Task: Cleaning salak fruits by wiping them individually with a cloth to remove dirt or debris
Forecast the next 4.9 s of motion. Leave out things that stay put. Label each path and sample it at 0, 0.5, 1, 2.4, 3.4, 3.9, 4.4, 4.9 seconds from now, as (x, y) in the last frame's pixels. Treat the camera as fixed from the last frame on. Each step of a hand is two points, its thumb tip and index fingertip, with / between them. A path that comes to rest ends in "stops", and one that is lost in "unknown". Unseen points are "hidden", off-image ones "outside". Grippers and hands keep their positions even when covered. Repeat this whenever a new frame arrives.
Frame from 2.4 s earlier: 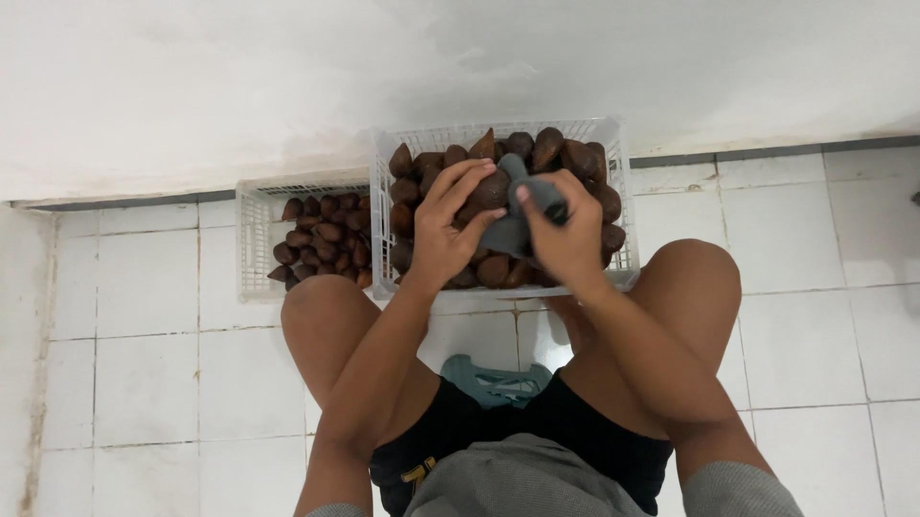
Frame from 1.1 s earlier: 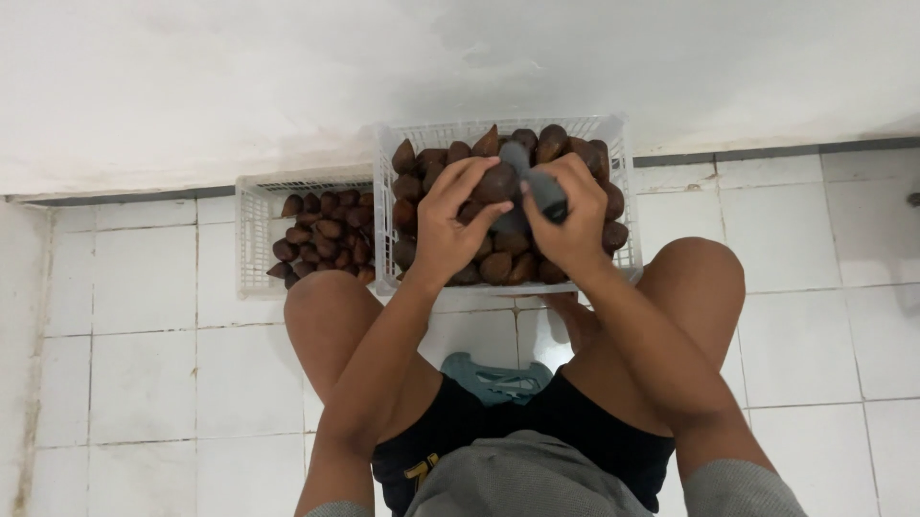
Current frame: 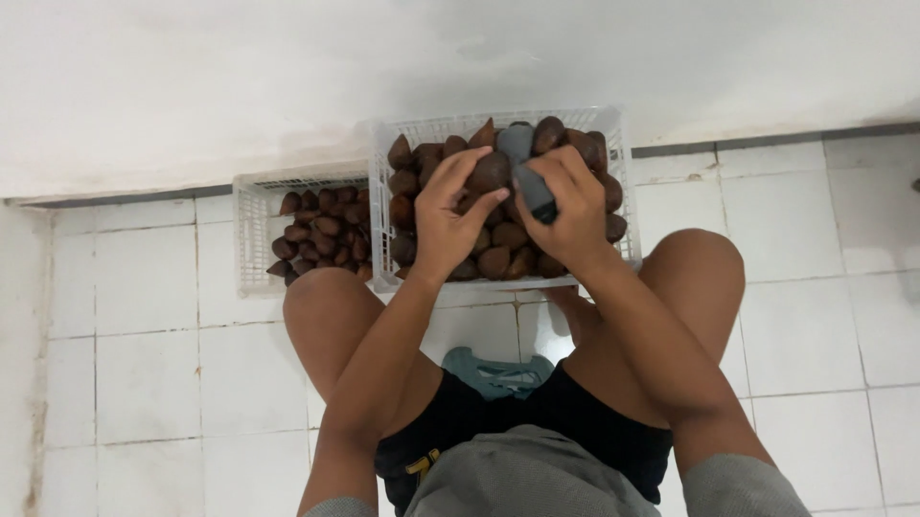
gray cloth with black trim: (526, 168) (547, 145) (557, 137) (557, 143) (487, 162) (509, 155) (549, 152) (547, 149)
left hand: (501, 187)/(485, 146) (483, 178)/(479, 149) (498, 186)/(495, 151) (496, 192)/(484, 153) (497, 195)/(485, 151) (505, 197)/(495, 160) (473, 173)/(473, 141) (474, 177)/(466, 142)
right hand: (517, 176)/(522, 164) (541, 172)/(549, 141) (592, 118)/(583, 118) (576, 173)/(577, 125) (501, 200)/(495, 153) (522, 207)/(524, 151) (575, 132)/(567, 119) (576, 131)/(565, 123)

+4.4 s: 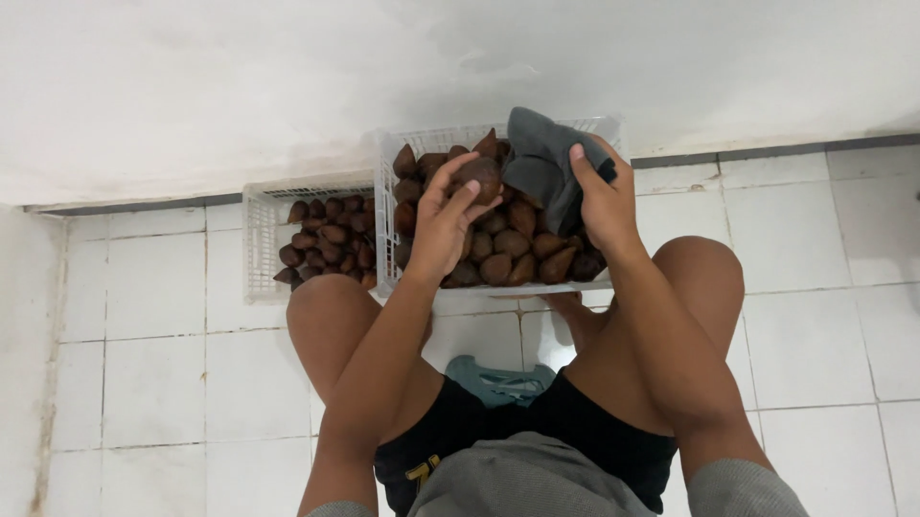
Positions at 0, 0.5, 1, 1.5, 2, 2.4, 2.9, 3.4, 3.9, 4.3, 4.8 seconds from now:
gray cloth with black trim: (549, 162) (547, 159) (500, 146) (496, 182) (558, 157) (489, 170) (551, 151) (533, 149) (525, 159) (494, 171) (558, 154)
brown salak fruit: (479, 181) (477, 176) (499, 194) (490, 188) (480, 182) (488, 183) (497, 184) (497, 191) (503, 199) (500, 195) (497, 190)
left hand: (475, 182)/(475, 151) (476, 186)/(469, 152) (507, 208)/(491, 188) (514, 206)/(498, 178) (481, 191)/(475, 160) (489, 203)/(494, 173) (497, 192)/(490, 161) (488, 192)/(495, 169) (501, 202)/(507, 171) (503, 203)/(495, 166) (487, 193)/(483, 177)
right hand: (575, 143)/(567, 130) (575, 142)/(565, 134) (523, 163)/(514, 133) (483, 223)/(484, 185) (604, 150)/(591, 153) (493, 207)/(498, 161) (574, 180)/(574, 134) (568, 152)/(559, 126) (558, 144)/(551, 144) (501, 203)/(509, 159) (588, 169)/(592, 138)

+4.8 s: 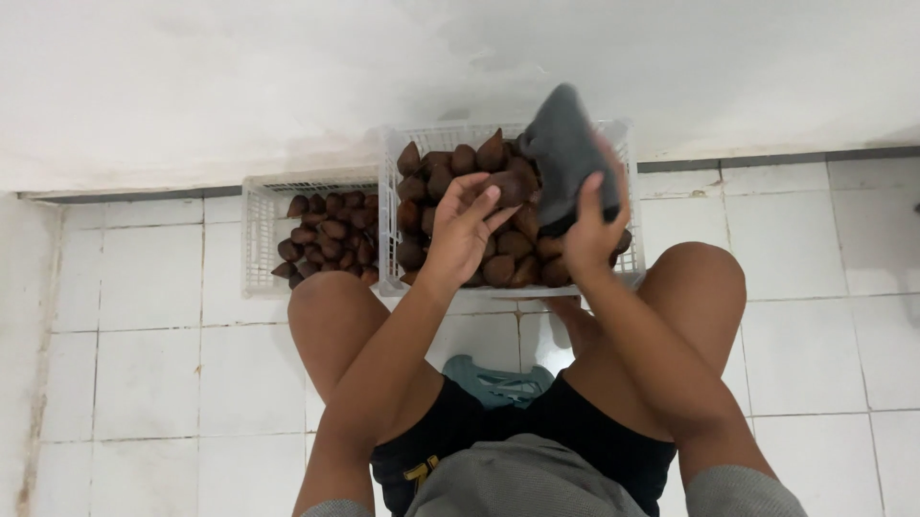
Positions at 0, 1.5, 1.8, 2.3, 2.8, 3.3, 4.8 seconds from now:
gray cloth with black trim: (568, 155) (569, 160) (570, 157) (511, 167) (558, 167) (526, 180) (552, 163)
left hand: (494, 193)/(490, 176) (486, 199)/(481, 164) (485, 201)/(484, 167) (508, 209)/(496, 182) (517, 210)/(508, 172) (523, 199)/(520, 172) (502, 194)/(493, 164)
right hand: (598, 172)/(602, 140) (632, 138)/(585, 127) (639, 138)/(591, 121) (535, 208)/(525, 154) (607, 137)/(565, 142) (554, 161)/(529, 178) (576, 154)/(595, 164)

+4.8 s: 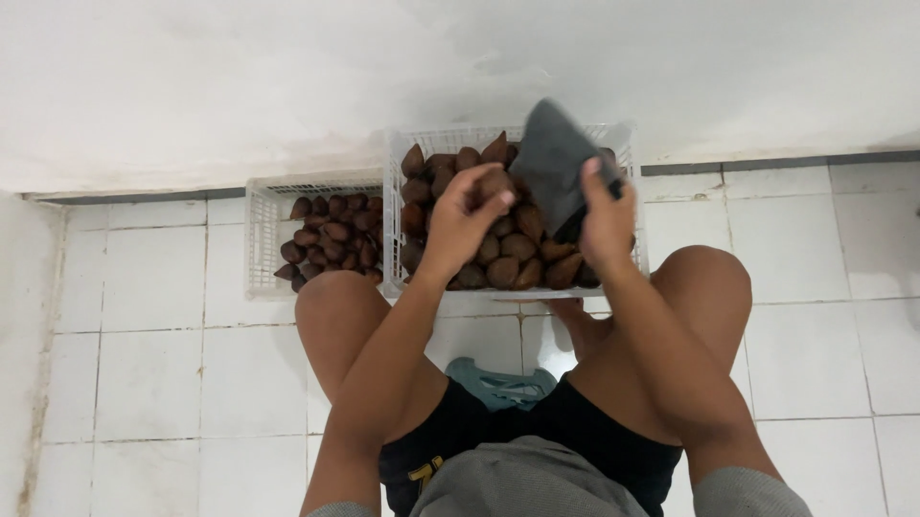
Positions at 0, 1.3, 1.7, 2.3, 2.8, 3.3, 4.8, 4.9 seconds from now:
gray cloth with black trim: (556, 164) (387, 161) (290, 238) (378, 254) (378, 245) (355, 240) (668, 107) (672, 104)
brown salak fruit: (494, 188) (329, 195) (271, 246) (370, 240) hidden hidden hidden hidden
left hand: (507, 194)/(498, 164) (323, 195)/(309, 170) (233, 228)/(243, 226) (192, 224)/(184, 216) (201, 217)/(188, 208) (227, 210)/(213, 199) (456, 202)/(437, 173) (456, 199)/(433, 162)
right hand: (581, 155)/(599, 165) (402, 143)/(402, 128) (275, 231)/(281, 234) (373, 234)/(377, 242) (376, 234)/(391, 252) (351, 234)/(352, 238) (690, 104)/(696, 81) (695, 99)/(703, 81)

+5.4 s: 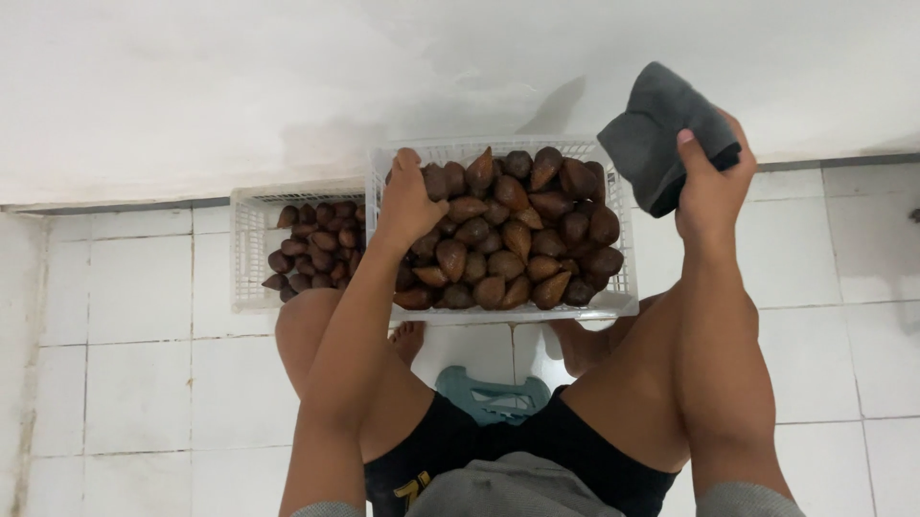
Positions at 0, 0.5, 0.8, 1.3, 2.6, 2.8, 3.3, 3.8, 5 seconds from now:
gray cloth with black trim: (663, 136) (556, 169) (563, 166) (556, 170) (487, 216) (506, 189) (486, 215) (500, 211) (497, 192)
brown salak fruit: (428, 184) (469, 194) (465, 198) (480, 206) (495, 226) (497, 229) (464, 233) (465, 221) (476, 228)
left hand: (446, 200)/(422, 170) (479, 220)/(456, 171) (477, 223)/(461, 176) (493, 224)/(477, 183) (500, 230)/(480, 190) (507, 248)/(488, 205) (494, 234)/(472, 206) (481, 235)/(449, 209) (501, 240)/(486, 196)
right hand: (688, 132)/(699, 112) (570, 192)/(574, 157) (579, 184)/(586, 147) (564, 203)/(586, 164) (496, 244)/(502, 194) (515, 195)/(518, 181) (514, 290)/(497, 208) (529, 280)/(504, 238) (519, 268)/(500, 213)

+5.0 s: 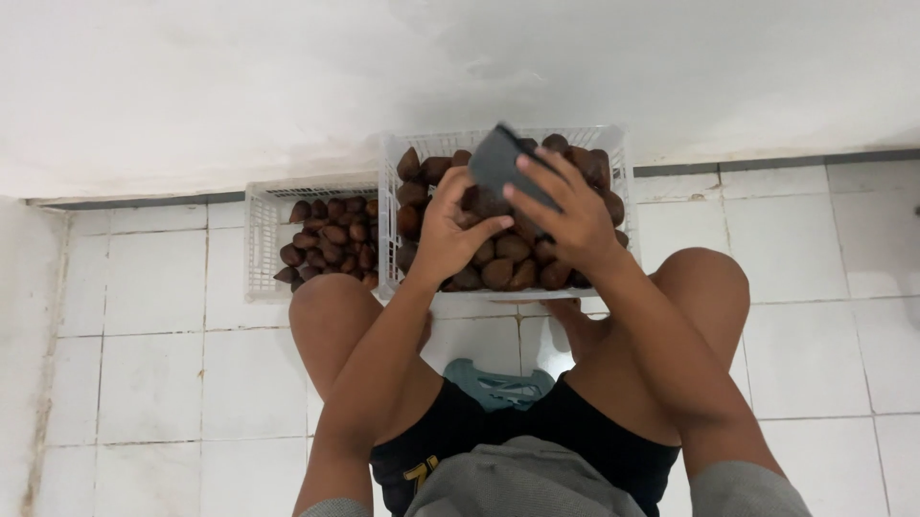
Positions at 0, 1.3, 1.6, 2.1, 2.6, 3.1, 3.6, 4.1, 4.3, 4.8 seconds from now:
gray cloth with black trim: (507, 167) (532, 169) (506, 176) (518, 166) (554, 148) (532, 178) (518, 187) (510, 178) (526, 184) (553, 167)
brown salak fruit: (487, 203) (489, 191) (480, 209) (481, 182) (495, 187) (502, 195) (507, 205) (495, 211) (517, 208) (506, 198)
left hand: (511, 215)/(497, 172) (478, 182)/(484, 167) (494, 195)/(496, 185) (485, 190)/(469, 158) (490, 199)/(477, 173) (503, 207)/(490, 182) (514, 218)/(503, 198) (512, 213)/(490, 199) (523, 222)/(520, 205) (507, 212)/(492, 173)
right hand: (528, 240)/(510, 187) (544, 137)/(535, 145) (501, 205)/(505, 161) (526, 183)/(527, 141) (576, 146)/(572, 110) (551, 145)/(530, 156) (535, 169)/(521, 170) (509, 217)/(516, 165) (533, 158)/(528, 162) (566, 201)/(566, 144)

